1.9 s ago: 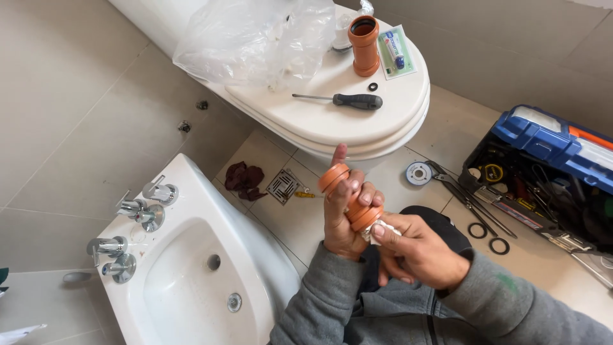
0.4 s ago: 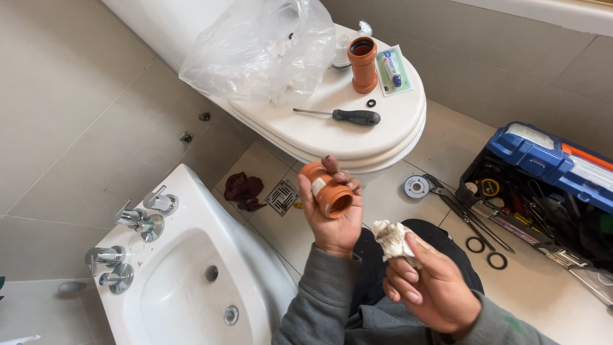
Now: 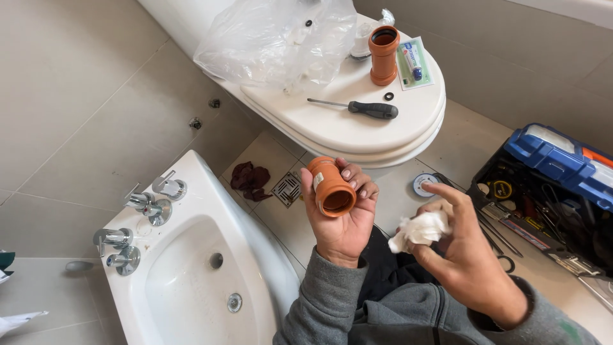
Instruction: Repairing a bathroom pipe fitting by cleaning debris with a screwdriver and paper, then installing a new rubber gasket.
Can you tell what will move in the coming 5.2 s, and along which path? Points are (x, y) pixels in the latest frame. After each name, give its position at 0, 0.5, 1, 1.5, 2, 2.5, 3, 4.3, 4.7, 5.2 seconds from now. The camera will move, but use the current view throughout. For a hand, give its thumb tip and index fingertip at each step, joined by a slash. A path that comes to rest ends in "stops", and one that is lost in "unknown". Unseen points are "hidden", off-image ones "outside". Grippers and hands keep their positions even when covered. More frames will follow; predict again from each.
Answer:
orange pipe coupling: (330, 187) (356, 195) (372, 192) (371, 195) (390, 207) (413, 229) (364, 212) hidden (404, 209) (406, 239)
crumpled white paper: (420, 231) (399, 213) (392, 228) (389, 235) (379, 193) (428, 228) (429, 170) (429, 145) (417, 205) (426, 239)
left hand: (300, 172)/(340, 164) (338, 183)/(352, 169) (366, 197)/(359, 155) (378, 199)/(361, 161) (409, 209)/(407, 189) (428, 267)/(422, 236) (388, 237)/(371, 195) unknown
right hand: (415, 246)/(421, 200) (389, 228)/(382, 211) (399, 228)/(395, 207) (396, 232)/(392, 218) (407, 214)/(407, 211) (433, 239)/(421, 228) (477, 219)/(452, 206) (432, 152)/(432, 144) (439, 220)/(416, 201) (437, 259)/(422, 242)

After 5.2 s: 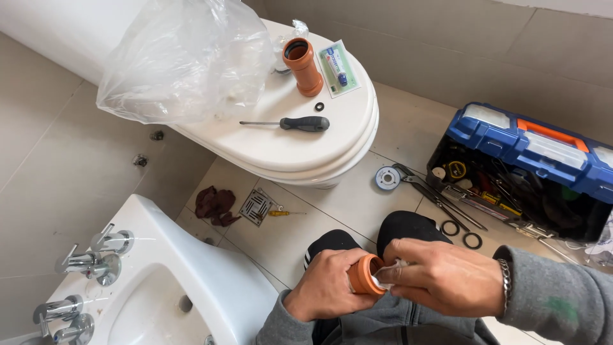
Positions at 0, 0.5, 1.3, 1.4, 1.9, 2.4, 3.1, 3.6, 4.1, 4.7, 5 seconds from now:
orange pipe coupling: (367, 275) (369, 280) (370, 275) (374, 280) (373, 266) (347, 254) (337, 247) (336, 245) (346, 234) (307, 231) (299, 231)
crumpled white paper: (385, 275) (383, 274) (395, 269) (398, 275) (398, 281) (380, 284) (368, 279) (368, 278) (376, 268) (406, 249) (443, 245)
left hand: (379, 297)/(376, 265) (376, 300)/(372, 268) (380, 287)/(372, 258) (382, 289)/(375, 260) (376, 261)/(371, 246) (343, 230)/(338, 224) (337, 233)/(315, 214) (339, 231)/(326, 211) (342, 244)/(340, 207) (294, 249)/(312, 211) (272, 241)/(300, 206)
right hand: (398, 297)/(381, 280) (408, 293)/(390, 273) (409, 293)/(391, 279) (416, 298)/(391, 283) (383, 292)/(374, 285) (383, 287)/(368, 269) (369, 282)/(352, 263) (368, 279)/(354, 264) (371, 267)/(365, 251) (417, 245)/(396, 243) (476, 243)/(429, 231)

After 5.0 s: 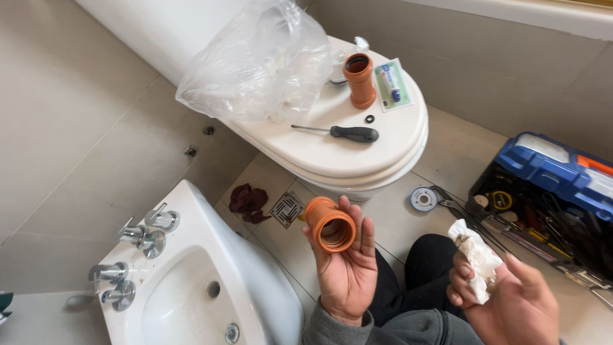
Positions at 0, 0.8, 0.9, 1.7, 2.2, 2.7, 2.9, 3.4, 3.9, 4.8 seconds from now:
orange pipe coupling: (329, 224) (343, 226) (349, 228) (358, 236) (349, 227) (355, 232) (366, 217) (355, 223) (353, 243) (338, 226)
crumpled white paper: (475, 257) (442, 257) (398, 250) (387, 277) (371, 260) (385, 277) (387, 274) (391, 268) (398, 291) (385, 235)
left hand: (303, 230)/(333, 201) (321, 229)/(345, 198) (335, 231)/(348, 200) (359, 241)/(365, 220) (346, 216)/(352, 200) (356, 228)/(349, 199) (360, 218)/(356, 195) (358, 244)/(363, 203) (341, 251)/(356, 202) (302, 216)/(334, 206)
right hand: (512, 258)/(461, 241) (453, 276)/(459, 251) (412, 266)/(411, 245) (392, 259)/(375, 255) (375, 267)/(372, 259) (381, 257)/(367, 259) (381, 249)/(374, 240) (391, 251)/(376, 264) (390, 264)/(392, 289) (398, 254)/(406, 241)

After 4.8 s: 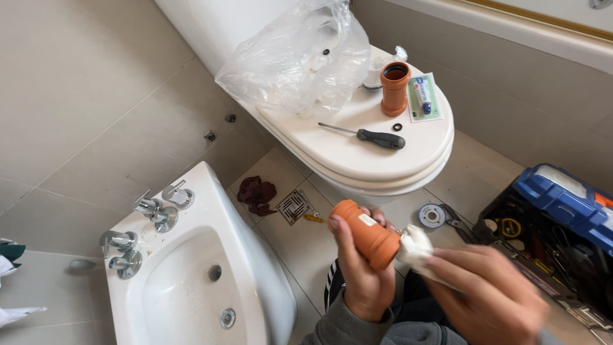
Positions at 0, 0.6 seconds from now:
right hand: (427, 270)/(439, 258) (408, 271)/(409, 262)

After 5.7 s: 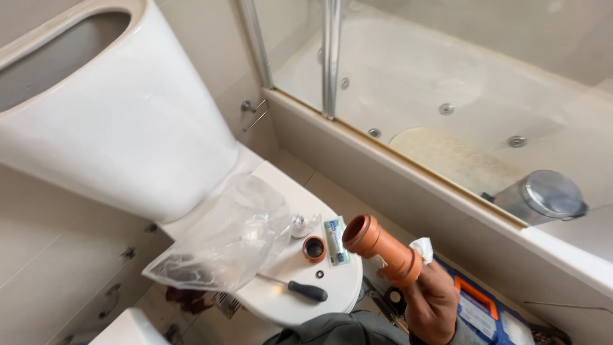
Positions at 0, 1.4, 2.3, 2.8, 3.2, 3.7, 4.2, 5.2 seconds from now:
orange pipe coupling: (382, 250) (291, 300) (297, 291) stops
orange pipe coupling: (314, 250) (314, 250) (305, 246) (307, 298) (317, 261) (325, 248) stops
crumpled white paper: (421, 250) (420, 289) hidden hidden hidden hidden hidden hidden
black rubber gasket ring: (314, 248) (314, 248) (304, 243) (295, 299) (330, 258) (369, 273) (272, 299) (253, 293)
right hand: (401, 271)/(388, 260) (428, 298)/(426, 289) (325, 257)/(326, 247) (321, 319)/(321, 289) (365, 282)/(364, 292) (395, 282)/(383, 276) (304, 318)/(290, 277) (292, 310)/(287, 296)

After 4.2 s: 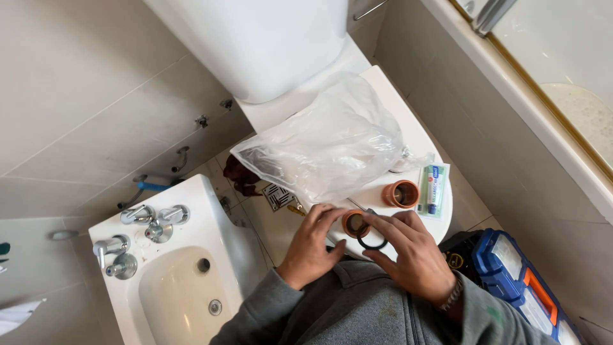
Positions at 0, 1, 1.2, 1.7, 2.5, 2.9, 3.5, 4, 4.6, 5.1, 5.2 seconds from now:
orange pipe coupling: (355, 224) (355, 225) (354, 225) (355, 222) (361, 221) (360, 220) (358, 220) (354, 218) (389, 253) (421, 294) (419, 294)
black rubber gasket ring: (373, 238) (354, 223) (352, 223) (355, 222) (360, 222) (361, 221) (360, 223) (360, 218) (374, 236) (409, 284) (408, 283)
left hand: (345, 242)/(346, 211) (357, 242)/(353, 205) (358, 241)/(354, 206) (360, 241)/(349, 213) (353, 235)/(351, 224) (352, 231)/(353, 222) (350, 226)/(345, 228) (349, 239)/(340, 229) (373, 269)/(370, 248) (391, 311)/(394, 298) (389, 313)/(392, 298)
right hand: (368, 258)/(369, 214) (357, 245)/(356, 230) (361, 247)/(359, 232) (364, 242)/(354, 229) (375, 239)/(361, 227) (373, 238)/(361, 229) (366, 241)/(366, 232) (364, 241)/(363, 232) (397, 268)/(375, 228) (440, 312)/(391, 270) (438, 311)/(393, 269)

